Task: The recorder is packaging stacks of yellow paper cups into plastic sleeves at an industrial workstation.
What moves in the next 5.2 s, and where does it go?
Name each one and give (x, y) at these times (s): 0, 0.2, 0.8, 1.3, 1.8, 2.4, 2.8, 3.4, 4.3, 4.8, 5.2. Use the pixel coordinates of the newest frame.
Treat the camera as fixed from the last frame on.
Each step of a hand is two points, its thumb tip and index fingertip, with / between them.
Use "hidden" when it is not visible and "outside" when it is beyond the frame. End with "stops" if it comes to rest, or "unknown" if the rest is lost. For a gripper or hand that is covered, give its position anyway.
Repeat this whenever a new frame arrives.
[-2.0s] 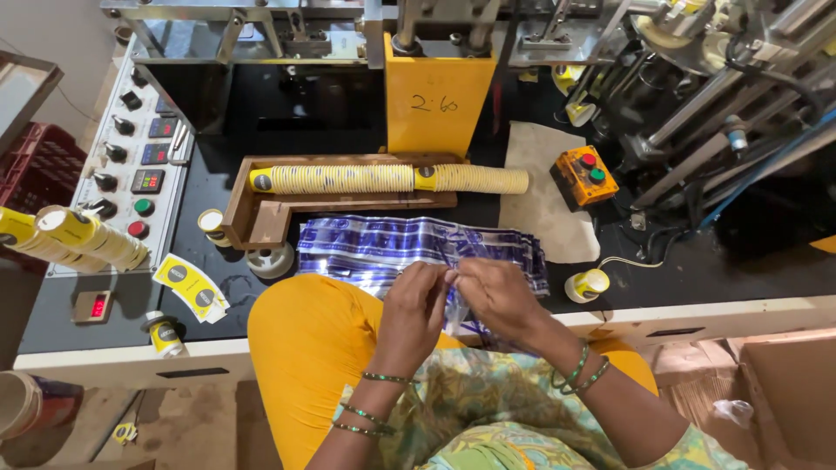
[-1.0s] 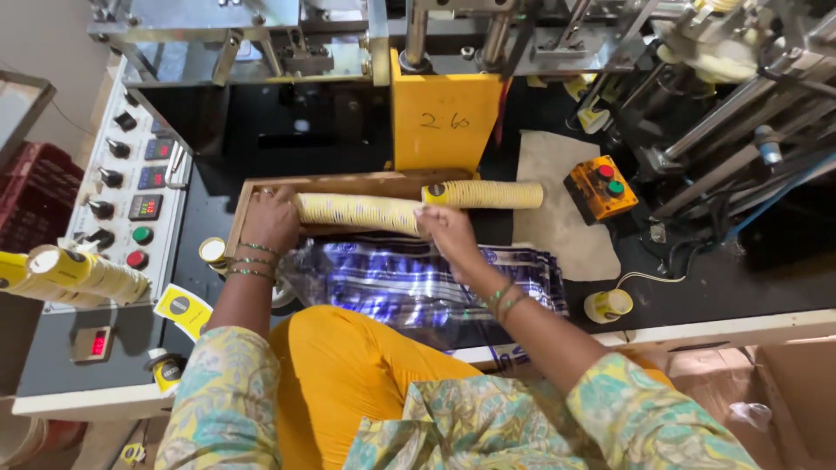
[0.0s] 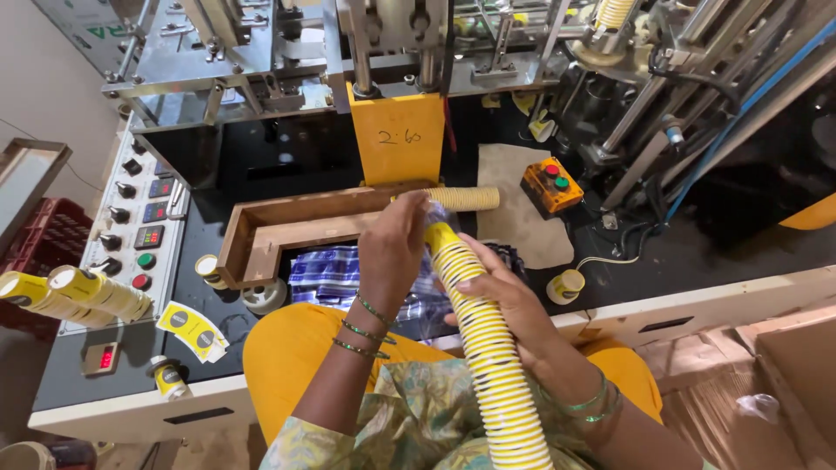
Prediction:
long stack of yellow paper cups: (486, 342) (495, 342) (502, 344) (477, 337) (481, 281) (484, 229) (474, 263) (459, 277) (464, 284) (474, 323) (469, 307)
printed clear plastic sleeve: (431, 242) (426, 247) (481, 269) (468, 312) (464, 255) (485, 229) (483, 269) (460, 277) (475, 287) (474, 316) (469, 304)
left hand: (423, 210)/(421, 197) (430, 218)/(433, 203) (489, 339)/(493, 328) (516, 395)/(511, 390) (550, 321)/(542, 320) (581, 346)/(577, 337) (577, 391)/(538, 291) (474, 310)/(502, 302) (481, 331)/(493, 314) (466, 289)/(463, 259) (457, 289)/(461, 263)
right hand: (466, 286)/(457, 238) (475, 285)/(463, 237) (517, 339)/(498, 314) (558, 432)/(529, 393) (567, 368)/(546, 299) (531, 298)/(533, 238) (533, 294)/(533, 297) (521, 333)/(515, 296) (524, 316)/(505, 294) (479, 253)/(474, 248) (482, 282)/(485, 247)

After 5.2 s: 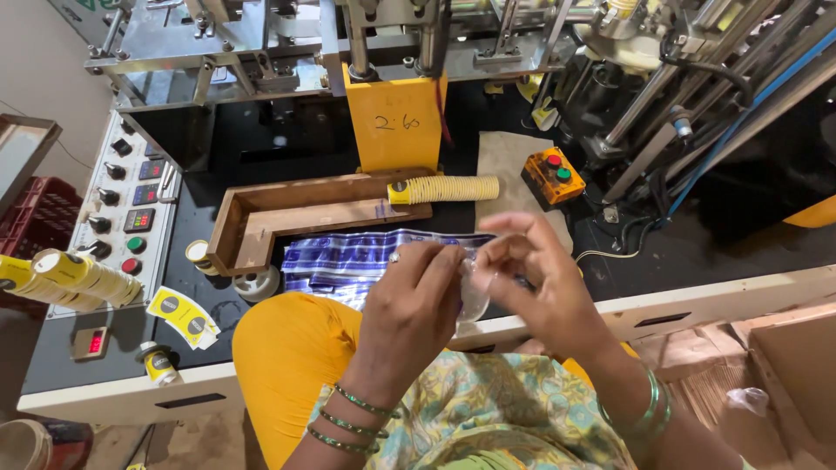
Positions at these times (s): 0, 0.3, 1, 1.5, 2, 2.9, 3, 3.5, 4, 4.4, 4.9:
long stack of yellow paper cups: (468, 298) (462, 288) (441, 278) outside hidden hidden hidden hidden hidden hidden hidden
printed clear plastic sleeve: (468, 294) (462, 284) (438, 279) outside hidden hidden hidden hidden hidden hidden hidden
stack of yellow paper cups: (444, 189) (444, 189) (444, 189) (444, 189) (442, 192) (304, 195) stops
short stack of yellow paper cups: hidden hidden hidden hidden hidden outside outside outside outside (399, 170) (389, 187)
left hand: (456, 279)/(461, 252) (451, 275)/(459, 274) (431, 291)/(413, 232) outside outside (419, 250)/(421, 223) (419, 249)/(421, 222) (421, 231)/(418, 219) (414, 227)/(406, 229) stops
right hand: (481, 272)/(484, 237) (478, 285)/(478, 265) (481, 259)/(489, 286) unknown

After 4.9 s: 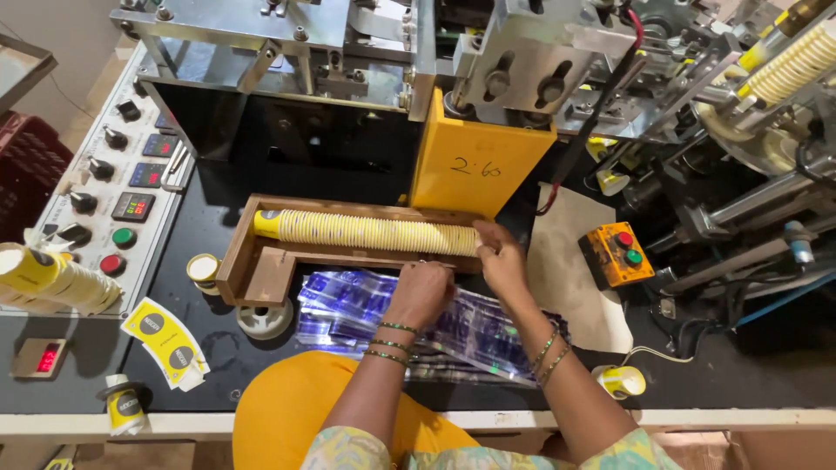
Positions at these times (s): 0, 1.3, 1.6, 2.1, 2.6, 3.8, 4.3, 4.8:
short stack of yellow paper cups: (440, 239) (472, 239) stops
printed clear plastic sleeve: (438, 313) (389, 284) (397, 292) (452, 297) (491, 308) (483, 306) (489, 280) (486, 308)
left hand: (454, 292)/(445, 292) (276, 232)/(272, 236) (356, 251)/(352, 240) (443, 260)/(435, 262) (484, 270)/(468, 276) (493, 281)/(467, 289) (487, 277)/(456, 282) (492, 281)/(490, 270)
right hand: (483, 247)/(481, 225) (510, 342)/(512, 340) (503, 293)/(501, 286) (456, 237)/(455, 230) (504, 241)/(507, 233) (498, 265)/(496, 250) (510, 266)/(516, 273) (506, 271)/(507, 281)

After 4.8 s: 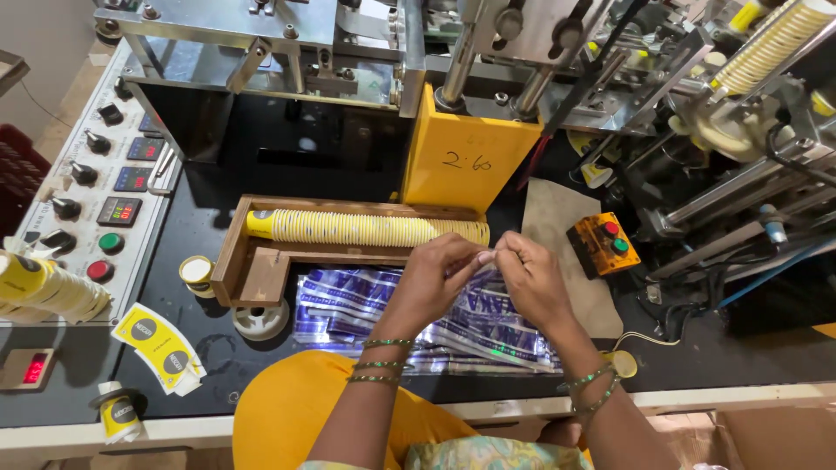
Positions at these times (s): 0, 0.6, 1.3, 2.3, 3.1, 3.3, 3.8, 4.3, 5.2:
stack of yellow paper cups: (346, 228) (346, 228) (346, 228) (370, 237) outside outside outside outside outside
printed clear plastic sleeve: (481, 287) (444, 282) (425, 311) (324, 293) (517, 365) (578, 354) (587, 361) (541, 419) outside
left hand: (486, 261)/(483, 251) (416, 312)/(416, 311) (428, 268)/(423, 269) (297, 254)/(287, 246) (541, 307)/(538, 292) (594, 312)/(594, 286) outside outside (636, 463)/(644, 464)
right hand: (499, 252)/(500, 263) (480, 250)/(482, 251) (446, 245)/(453, 215) (428, 257)/(440, 258) outside/(604, 346) outside/(589, 359) outside outside/(655, 454) (693, 469)/(647, 458)

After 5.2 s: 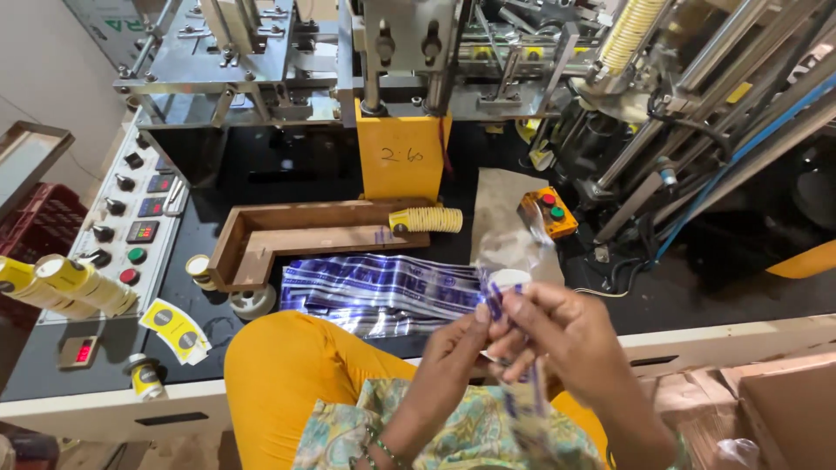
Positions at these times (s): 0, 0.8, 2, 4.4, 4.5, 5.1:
stack of yellow paper cups: (519, 346) (517, 327) (485, 321) outside outside hidden
printed clear plastic sleeve: (516, 339) (514, 324) (485, 317) outside outside hidden
left hand: (484, 315)/(498, 321) (435, 294)/(455, 276) (472, 309)/(488, 277) outside outside (384, 263)/(382, 249)
right hand: (511, 306)/(491, 311) (534, 310)/(529, 289) (492, 281)/(480, 262) (463, 292)/(463, 290) (460, 294)/(461, 291) (439, 220)/(450, 212)

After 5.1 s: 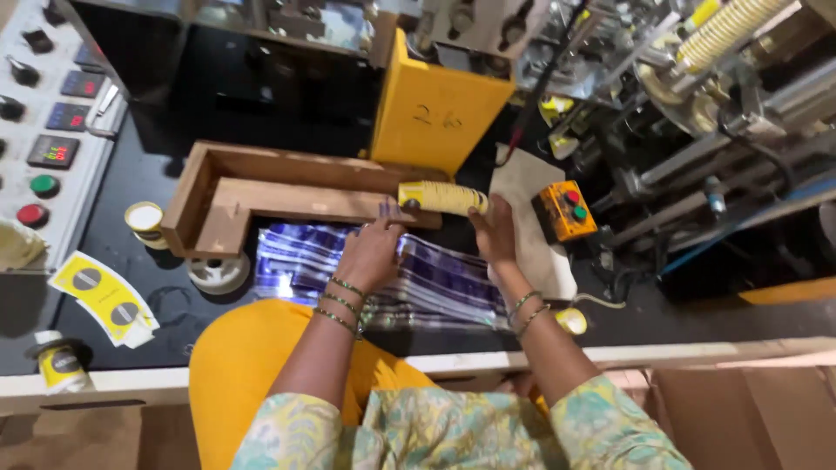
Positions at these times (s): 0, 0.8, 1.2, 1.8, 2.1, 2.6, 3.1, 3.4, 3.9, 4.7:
short stack of yellow paper cups: (443, 198) (254, 168) stops
printed clear plastic sleeve: hidden (424, 274) (431, 278) (474, 228) (436, 215) (352, 258) (320, 240) (386, 237) (450, 277) (430, 277)
left hand: (402, 254)/(400, 235) (392, 284)/(390, 262) (391, 281)/(390, 267) (365, 211)/(366, 200) (309, 168)/(308, 166) (249, 173)/(245, 175) (208, 153)/(217, 158) (213, 171)/(214, 168) (390, 224)/(371, 232) (337, 246)/(331, 249)
right hand: (469, 210)/(480, 202) (464, 313)/(477, 307) (473, 313)/(481, 313) (614, 227)/(618, 220) (565, 238)/(568, 233) (507, 235)/(506, 237) (368, 268)/(365, 254) (502, 232)/(499, 224) (497, 281)/(496, 275) (507, 245)/(507, 233)

